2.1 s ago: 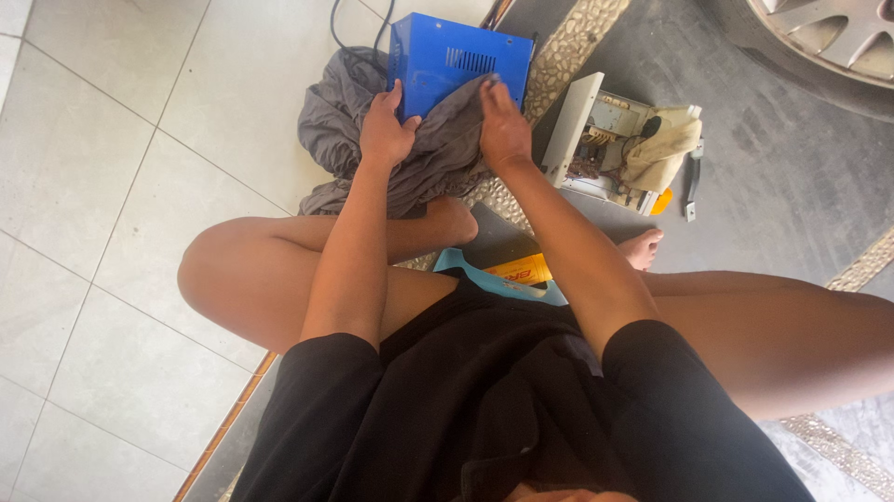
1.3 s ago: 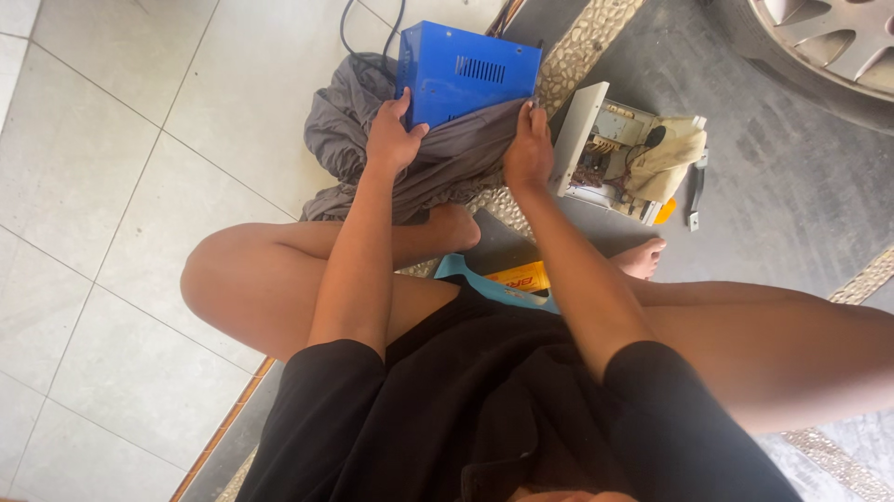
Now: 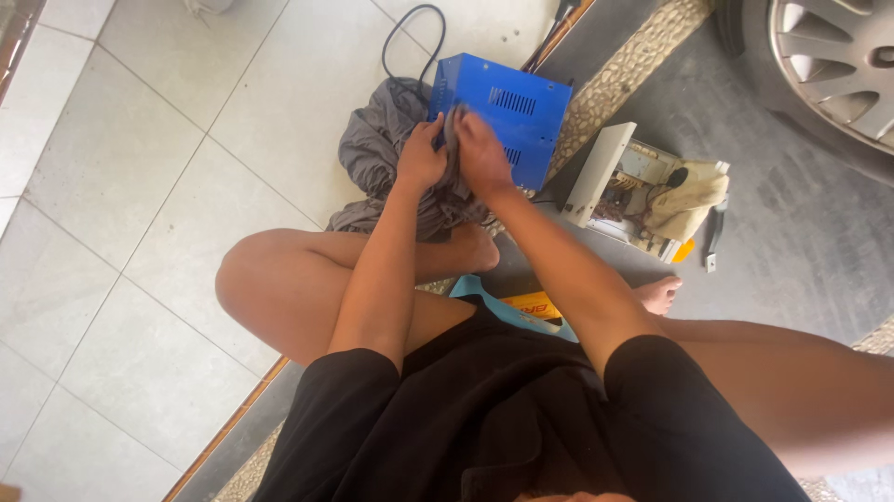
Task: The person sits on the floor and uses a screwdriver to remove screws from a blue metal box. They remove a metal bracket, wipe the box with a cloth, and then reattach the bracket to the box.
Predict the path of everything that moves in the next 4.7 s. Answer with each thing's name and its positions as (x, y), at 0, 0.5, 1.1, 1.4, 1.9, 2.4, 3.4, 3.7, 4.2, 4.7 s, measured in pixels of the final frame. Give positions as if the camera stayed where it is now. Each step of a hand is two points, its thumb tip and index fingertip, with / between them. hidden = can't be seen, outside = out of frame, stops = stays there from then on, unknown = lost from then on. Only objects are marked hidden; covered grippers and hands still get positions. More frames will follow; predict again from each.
blue metal cover: (506, 114) (504, 107) (507, 105) (502, 109) (515, 112) (523, 117) stops
black strap handle: (717, 231) (717, 231) (717, 231) (717, 231) (717, 231) (717, 231) (714, 245) (718, 233) (711, 164) (615, 159)
small metal bracket: (722, 202) (722, 202) (722, 202) (722, 202) (722, 202) (722, 202) (722, 213) (723, 203) (685, 132) (665, 128)
left hand: (441, 144)/(441, 109) (444, 143)/(437, 109) (452, 140)/(441, 104) (466, 131)/(435, 95) (456, 98)/(449, 104) (522, 90)/(521, 95) (571, 114)/(562, 120) (567, 117)/(560, 124) (619, 154)/(614, 148) (556, 134)/(561, 130)
right hand: (464, 137)/(454, 112) (488, 139)/(480, 114) (519, 161)/(515, 140) (542, 135)/(569, 136) (570, 135)/(569, 135) (769, 231)/(766, 234) (707, 268)/(720, 269) (714, 259)/(721, 261) (742, 193)/(749, 189) (664, 173)/(669, 168)

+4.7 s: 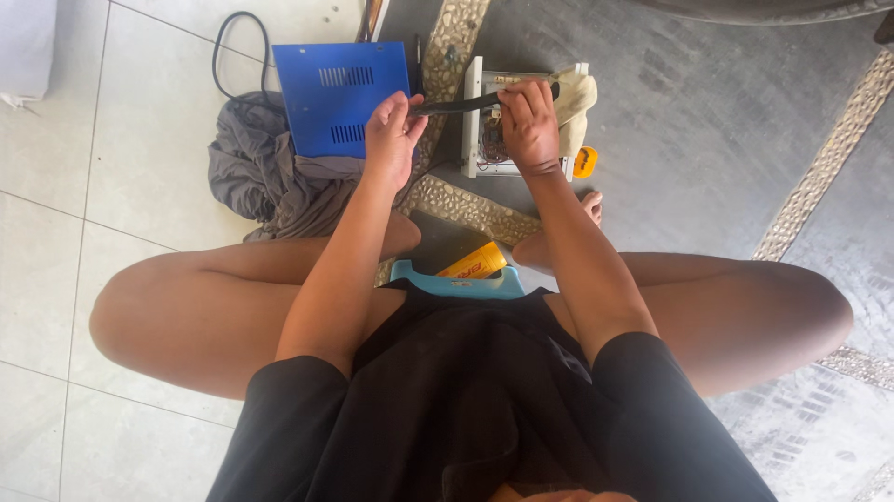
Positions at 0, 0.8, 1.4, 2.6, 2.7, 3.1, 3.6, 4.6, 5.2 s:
black strap handle: (468, 103) (436, 104) (402, 86) (336, 135) (343, 129) (383, 117) (439, 128) (517, 148) (510, 118)
small beige rag: (574, 109) (574, 109) (574, 109) (574, 109) (574, 109) (574, 109) (566, 102) (535, 100) (521, 108)
small metal bracket: hidden (490, 116) (483, 146) (433, 167) stops
small metal bracket: (500, 55) (458, 59) stops
left hand: (400, 101)/(408, 95) (431, 102)/(435, 93) (399, 79)/(410, 71) (329, 159)/(341, 147) (342, 154)/(352, 143) (377, 141)/(389, 135) (429, 149)/(433, 139) (517, 171)/(511, 168) (498, 142)/(495, 148)
right hand: (505, 100)/(503, 94) (480, 121)/(492, 111) (459, 140)/(471, 138) (423, 118)/(434, 121) (484, 88)/(491, 79) (515, 105)/(514, 91) (592, 95)/(591, 93) (561, 86)/(540, 101) (564, 112)/(535, 90)

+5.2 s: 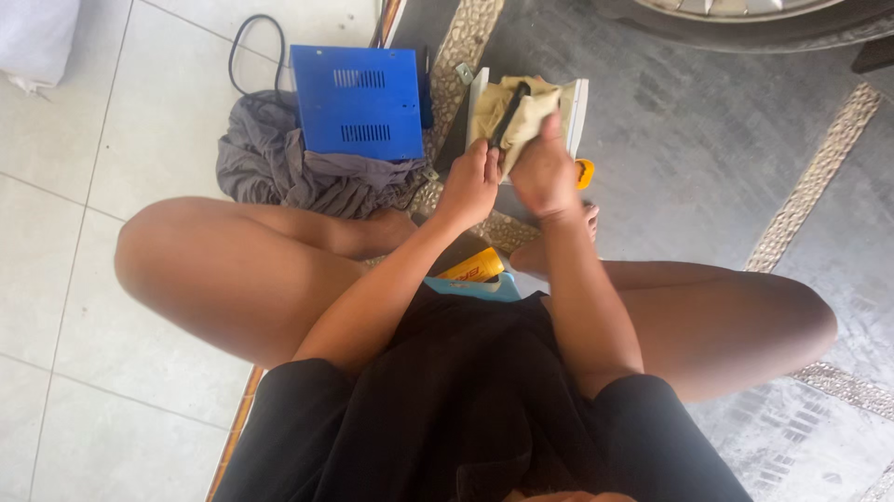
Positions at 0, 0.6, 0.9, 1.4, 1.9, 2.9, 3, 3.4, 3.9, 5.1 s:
black strap handle: (506, 123) (515, 121) (502, 147) (523, 138) (455, 82) (412, 127) (412, 128) (362, 115) hidden hidden
small beige rag: (517, 114) (572, 96) (517, 97) (544, 104) (472, 117) (432, 176) (432, 176) (460, 196) (401, 154) (406, 171)
left hand: (493, 144)/(491, 151) (503, 152)/(504, 162) (502, 146)/(502, 145) (516, 172)/(515, 178) (456, 96)/(471, 88) (381, 78)/(402, 103) (380, 73)/(401, 99) (295, 24)/(315, 52) (338, 57)/(361, 79) (343, 63)/(366, 82)
right hand: (558, 120)/(530, 98) (616, 83)/(581, 63) (535, 89)/(526, 76) (580, 81)/(562, 75) (513, 106)/(482, 74) (430, 172)/(429, 177) (434, 174)/(432, 184) (475, 181)/(462, 189) (404, 156)/(396, 148) (416, 164)/(405, 170)

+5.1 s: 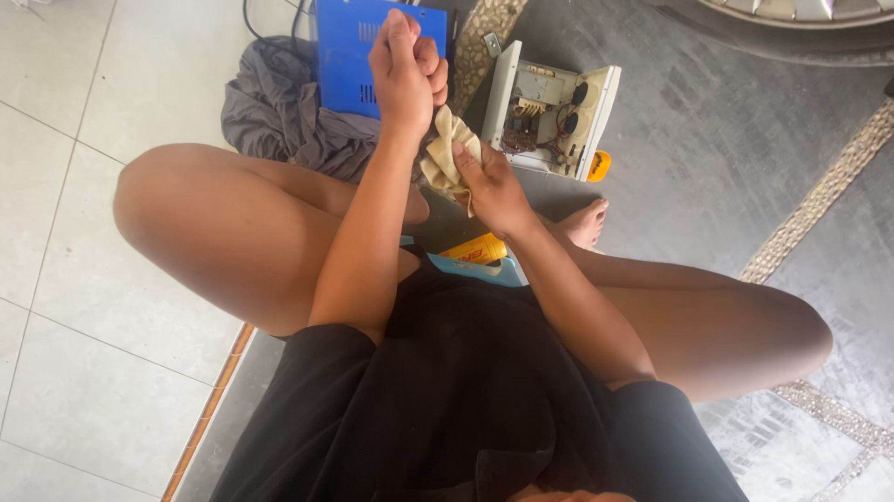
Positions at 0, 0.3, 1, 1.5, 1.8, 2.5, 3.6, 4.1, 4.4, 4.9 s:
black strap handle: hidden (369, 63) (433, 112) (409, 99) (422, 94) (439, 98) (430, 75) (444, 76) (419, 87) (410, 75)
small beige rag: (450, 153) (473, 223) (457, 146) (589, 120) (612, 114) (595, 121) (613, 133) stops
left hand: (396, 25)/(416, 49) outside/(321, 16) (386, 19)/(404, 51) (357, 1)/(371, 31) (374, 23)/(389, 35) (431, 28)/(436, 38) (425, 42)/(435, 43) (442, 52)/(452, 48) (410, 43)/(420, 34) (399, 47)/(408, 31)
right hand: (459, 147)/(443, 150) (478, 213)/(466, 216) (456, 146)/(448, 152) (594, 134)/(610, 113) (617, 117)/(634, 112) (618, 117)/(632, 125) (657, 115)/(651, 119) (624, 98)/(621, 95) (470, 156)/(470, 155) (451, 150)/(450, 140)

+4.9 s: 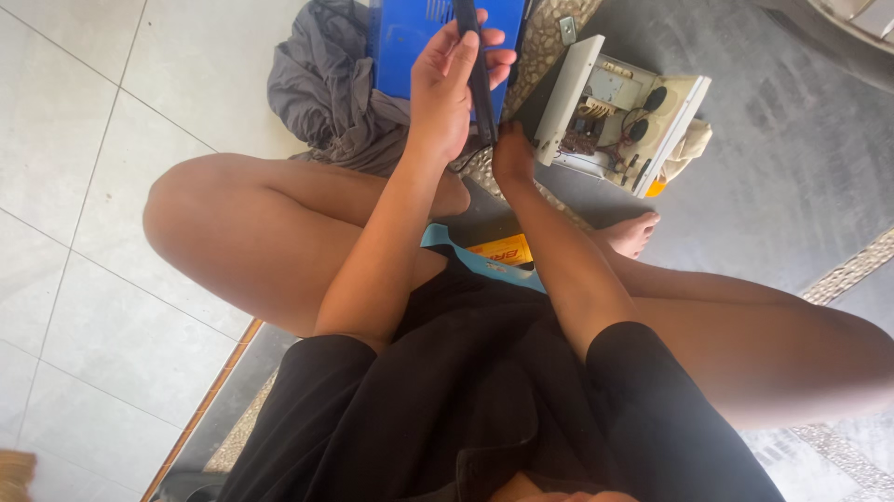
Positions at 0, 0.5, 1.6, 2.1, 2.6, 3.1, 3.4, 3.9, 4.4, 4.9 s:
black strap handle: (476, 67) (452, 66) (478, 101) (486, 104) (526, 90) (511, 135) (512, 147) (505, 173) (509, 204) (500, 89)
small metal bracket: (504, 142) (500, 141) (535, 145) (542, 148) (595, 130) (589, 158) (580, 170) (594, 207) (594, 236) (566, 128)
left hand: (470, 36)/(482, 18) (440, 19)/(446, 47) (463, 64)/(471, 94) (476, 87)/(490, 100) (573, 124)/(566, 109) (557, 157)/(560, 144) (560, 171)/(555, 160) (563, 201)/(564, 184) (584, 232)/(577, 219) (559, 136)/(559, 127)
right hand: (500, 140)/(500, 129) (501, 151)/(506, 143) (535, 162)/(544, 134) (538, 168)/(553, 138) (588, 150)/(607, 120) (589, 157)/(601, 154) (595, 157)/(607, 167) (593, 193)/(600, 208) (598, 215)/(609, 238) (572, 151)/(600, 123)

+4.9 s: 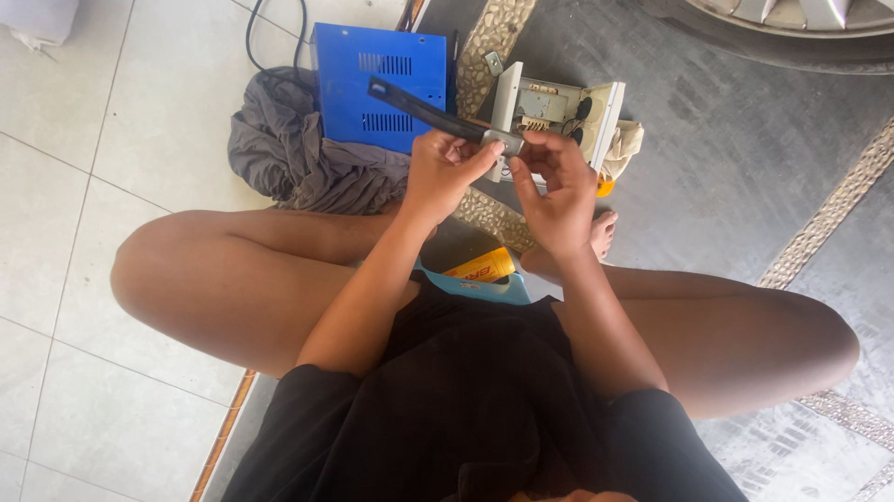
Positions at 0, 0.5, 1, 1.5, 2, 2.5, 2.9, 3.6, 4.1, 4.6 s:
large grey cloth: (293, 151) (293, 151) (293, 151) (293, 151) (293, 151) (293, 151) (293, 151) (293, 151) (317, 163) (288, 168)
black strap handle: (436, 117) (450, 100) (425, 82) (419, 103) (387, 105) (398, 105) (419, 47) (492, 42) (513, 43) (496, 35)
small metal bracket: (503, 142) (470, 149) (442, 143) (435, 153) (434, 120) (442, 120) (455, 83) (482, 106) (494, 108) (486, 101)
left hand: (498, 150)/(497, 143) (474, 157)/(465, 151) (440, 143)/(438, 137) (434, 155)/(429, 144) (436, 123)/(426, 111) (439, 128)/(431, 118) (443, 149)/(438, 155) (369, 131)/(306, 145) (304, 159)/(292, 150) (395, 149)/(387, 157)
right hand: (512, 161)/(529, 133) (490, 153)/(491, 144) (476, 75)/(477, 76) (487, 58)/(494, 65) (447, 124)/(446, 115) (449, 124)/(446, 120) (462, 86)/(457, 84) (484, 106)/(482, 101) (498, 108)/(495, 106) (487, 102)/(485, 99)

